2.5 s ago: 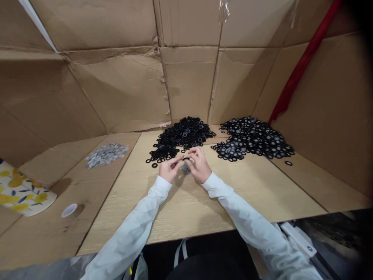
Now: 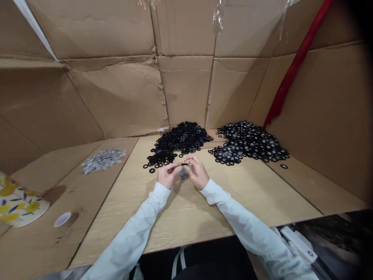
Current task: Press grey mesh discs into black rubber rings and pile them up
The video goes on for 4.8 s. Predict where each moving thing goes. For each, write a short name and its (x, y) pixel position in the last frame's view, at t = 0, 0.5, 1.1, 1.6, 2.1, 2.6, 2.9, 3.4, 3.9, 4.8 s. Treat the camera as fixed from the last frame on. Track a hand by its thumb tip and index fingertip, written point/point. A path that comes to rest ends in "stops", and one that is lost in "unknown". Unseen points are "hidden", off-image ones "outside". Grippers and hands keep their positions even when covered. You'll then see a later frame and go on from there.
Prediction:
black rubber ring: (185, 165) (185, 165) (184, 165) (193, 152) hidden hidden hidden hidden hidden hidden
black rubber ring: hidden hidden hidden hidden hidden (173, 160) (178, 162) (175, 165) (177, 168) (181, 166)
left hand: (183, 168)/(183, 164) (184, 169)/(182, 165) (181, 166)/(185, 166) (170, 167)/(172, 164) (172, 167)/(174, 168) (174, 162)/(174, 163) (177, 160)/(178, 162) (177, 165)/(175, 166) (180, 170)/(179, 171) (182, 169)/(180, 166)
right hand: (186, 166)/(183, 167) (185, 165)/(185, 167) (185, 166)/(183, 165) (194, 156)/(190, 152) (190, 162)/(185, 161) (213, 149)/(209, 147) (227, 149)/(225, 147) (198, 168)/(198, 167) (189, 167)/(189, 166) (184, 168)/(184, 166)

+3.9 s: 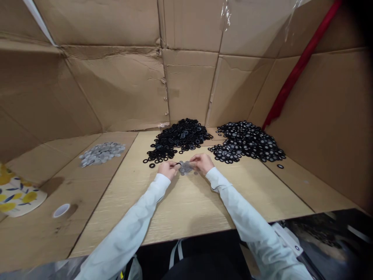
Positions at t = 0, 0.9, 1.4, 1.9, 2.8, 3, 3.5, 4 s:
black rubber ring: (178, 164) (182, 162) (184, 163) (184, 165) (183, 161) stops
left hand: (180, 166)/(179, 167) (183, 165)/(181, 162) (186, 166)/(184, 163) (188, 170)/(186, 163) (185, 164)/(177, 157) (184, 163)/(177, 157) (186, 165)/(185, 158) (185, 164)/(183, 158)

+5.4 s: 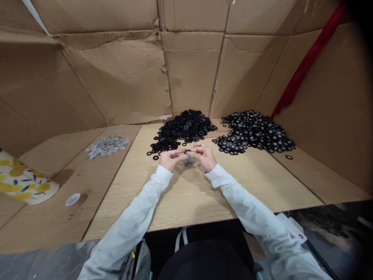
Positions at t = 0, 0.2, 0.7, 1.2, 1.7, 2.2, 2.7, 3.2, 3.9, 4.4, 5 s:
right hand: (188, 154)/(190, 155) (187, 154)/(189, 154) (188, 150)/(189, 151) (188, 148)/(189, 150) (189, 149)/(190, 150) (190, 150)/(189, 150) (189, 149)/(189, 150) (188, 149)/(189, 150) (192, 152)/(188, 151) (186, 154)/(183, 151) (186, 152)/(186, 154)

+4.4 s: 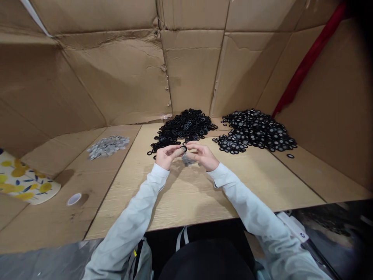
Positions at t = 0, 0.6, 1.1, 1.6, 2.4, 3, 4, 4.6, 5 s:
left hand: (184, 150)/(183, 147) (188, 157)/(186, 148) (187, 152)/(184, 146) (190, 158)/(187, 146) (185, 152)/(185, 148) stops

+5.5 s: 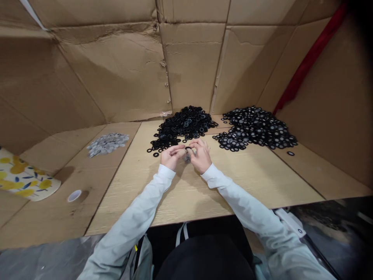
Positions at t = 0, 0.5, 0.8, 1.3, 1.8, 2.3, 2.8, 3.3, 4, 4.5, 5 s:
left hand: (187, 151)/(184, 146) (186, 152)/(182, 144) (186, 153)/(182, 146) (186, 152)/(181, 147) (184, 151)/(181, 145) (184, 148)/(190, 152) (185, 148)/(188, 151) (186, 151)/(184, 149) stops

